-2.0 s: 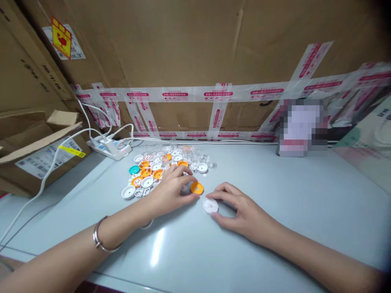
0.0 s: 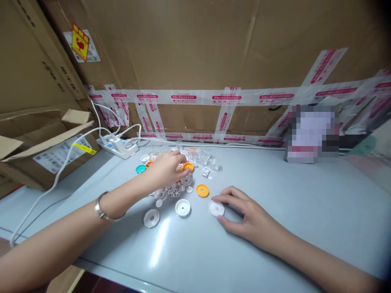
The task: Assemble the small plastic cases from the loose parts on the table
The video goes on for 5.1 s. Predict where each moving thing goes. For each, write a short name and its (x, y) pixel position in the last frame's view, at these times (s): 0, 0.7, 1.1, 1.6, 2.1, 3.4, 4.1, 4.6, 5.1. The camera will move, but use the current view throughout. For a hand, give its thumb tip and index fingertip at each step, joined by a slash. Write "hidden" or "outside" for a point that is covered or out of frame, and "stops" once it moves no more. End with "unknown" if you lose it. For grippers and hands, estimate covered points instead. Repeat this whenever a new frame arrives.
orange cup-shaped cap: (189, 168) (186, 162) (200, 176) (213, 196) (216, 205) (216, 208) (216, 208) (215, 207) (221, 199)
left hand: (190, 170)/(185, 168) (183, 162)/(190, 162) (196, 177)/(205, 172) (212, 199)/(219, 194) (216, 213)/(224, 198) (213, 211)/(222, 210) (213, 212)/(224, 209) (215, 216)/(221, 207) (222, 210)/(225, 193)
right hand: (221, 215)/(210, 203) (220, 216)/(210, 204) (222, 217)/(212, 200) (221, 216)/(214, 205) (220, 215)/(214, 204) (219, 216)/(214, 204) (220, 218)/(214, 205) (221, 216)/(215, 199) (227, 200)/(217, 199)

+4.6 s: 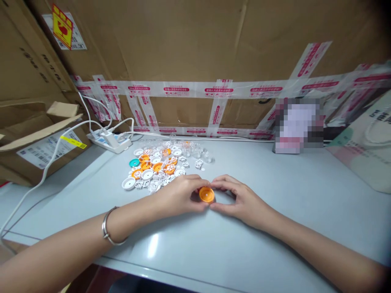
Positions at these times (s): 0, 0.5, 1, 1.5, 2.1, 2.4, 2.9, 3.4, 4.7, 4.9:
orange cup-shaped cap: (206, 195) (212, 186) (212, 187) (210, 190) (207, 199) (208, 195) (209, 194) (209, 195) stops
white panda figure piece: hidden hidden hidden hidden hidden hidden hidden hidden (201, 174) (219, 182)
left hand: (207, 203)/(213, 195) (213, 196)/(216, 181) (209, 193)/(217, 184) (212, 198)/(211, 190) (207, 205)/(214, 196) (209, 204)/(212, 185) (210, 204)/(208, 187) (175, 182)/(175, 173) (201, 175)/(200, 174) (217, 176)/(216, 177)
right hand: (212, 203)/(207, 188) (218, 187)/(209, 186) (219, 188)/(210, 185) (215, 190)/(207, 187) (216, 193)/(215, 193) (213, 200)/(210, 191) (214, 199)/(210, 193) (212, 201)/(210, 187) (221, 181)/(213, 176) (221, 182)/(212, 175)

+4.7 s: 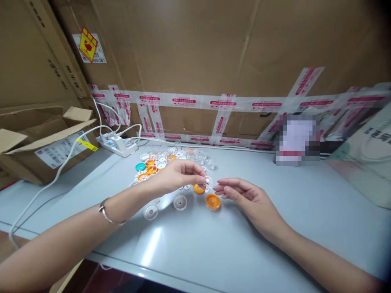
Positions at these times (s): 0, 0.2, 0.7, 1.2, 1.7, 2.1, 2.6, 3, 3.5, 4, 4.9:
white panda figure piece: (207, 181) (223, 189) (231, 178) (228, 180) (220, 181) (219, 191) (218, 199) (214, 200) (216, 197) (214, 192) (190, 165)
white panda figure piece: hidden hidden hidden hidden (201, 181) (212, 188) (214, 196) (213, 198) (215, 197) (213, 191) (189, 165)
left hand: (207, 181)/(206, 180) (222, 183)/(221, 184) (202, 167)/(203, 166) (201, 175)/(202, 176) (203, 180)/(202, 175) (211, 193)/(218, 185) (211, 197)/(221, 194) (211, 201)/(221, 198) (216, 203)/(219, 196) (212, 192)/(215, 193) (195, 167)/(191, 161)
right hand: (225, 188)/(218, 183) (226, 189)/(217, 182) (231, 181)/(225, 179) (228, 181)/(224, 179) (224, 181)/(218, 183) (221, 187)/(216, 194) (220, 192)/(215, 201) (215, 198)/(216, 206) (219, 198)/(220, 209) (218, 197)/(213, 198) (217, 175)/(218, 178)

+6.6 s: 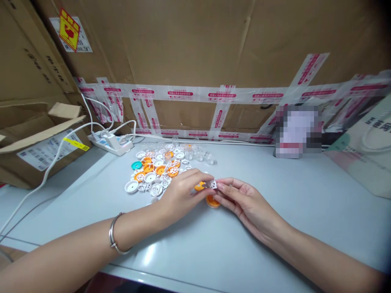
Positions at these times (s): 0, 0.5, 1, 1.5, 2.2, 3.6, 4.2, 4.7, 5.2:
white panda figure piece: (213, 185) (217, 186) (223, 177) (219, 185) (216, 192) (215, 194) (219, 182) (222, 180) (217, 193)
white panda figure piece: (212, 185) (216, 186) (223, 178) (218, 186) (216, 192) (215, 194) (219, 182) (222, 180) (217, 193)
left hand: (212, 190)/(214, 182) (217, 197)/(218, 183) (211, 220)/(219, 205) (208, 208)/(214, 192) (209, 198)/(213, 192) (212, 200)/(214, 194) (211, 195)/(213, 184) (214, 243)/(225, 212) (211, 242)/(225, 208)
right hand: (218, 184)/(218, 184) (214, 187)/(222, 189) (224, 178)/(225, 177) (220, 187)/(218, 182) (217, 194)/(215, 183) (213, 198)/(217, 197) (220, 185)/(221, 179) (221, 182)/(222, 177) (219, 192)/(214, 190)

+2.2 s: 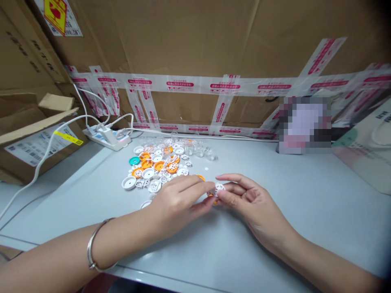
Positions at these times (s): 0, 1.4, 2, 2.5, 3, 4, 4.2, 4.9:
white panda figure piece: (219, 190) (218, 192) (222, 179) (225, 177) (218, 190) stops
white panda figure piece: (218, 190) (217, 192) (221, 179) (224, 177) (218, 190) stops
left hand: (211, 195)/(215, 190) (213, 198)/(216, 192) (213, 193)/(215, 181) (215, 243)/(227, 210) (212, 241)/(227, 206) (209, 234)/(225, 208) (205, 227)/(220, 207) (214, 207)/(215, 192)
right hand: (219, 192)/(216, 180) (215, 196)/(219, 195) (222, 182)/(223, 175) (224, 179)/(224, 174) (221, 190)/(215, 187) (218, 196)/(217, 197) (219, 198)/(216, 195) (216, 206)/(213, 192)

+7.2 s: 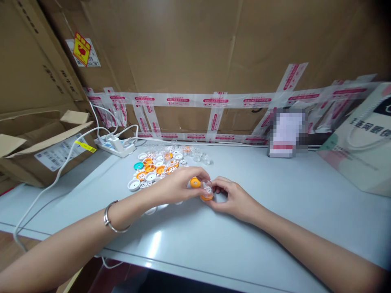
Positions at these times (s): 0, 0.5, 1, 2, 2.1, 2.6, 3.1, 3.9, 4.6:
orange cup-shaped cap: (206, 197) (206, 197) (207, 195) (210, 180) stops
white panda figure piece: (207, 190) (208, 191) (207, 188) (209, 169) (208, 171) (205, 171) stops
clear plastic dome: (206, 186) (207, 187) (206, 186) (210, 166) (208, 167) (205, 168) stops
left hand: (208, 192)/(210, 183) (208, 193)/(210, 190) (207, 191)/(205, 189) (210, 188)/(214, 174) (211, 186)/(215, 179) (210, 186)/(215, 183) (209, 185)/(218, 183) (210, 182)/(215, 180) (209, 184)/(218, 178)
right hand: (208, 201)/(204, 192) (207, 201)/(203, 194) (207, 201)/(203, 192) (215, 181)/(211, 173) (215, 181)/(212, 174) (212, 181)/(205, 175) (212, 183)/(199, 174) (213, 181)/(208, 179) (211, 184)/(205, 180)

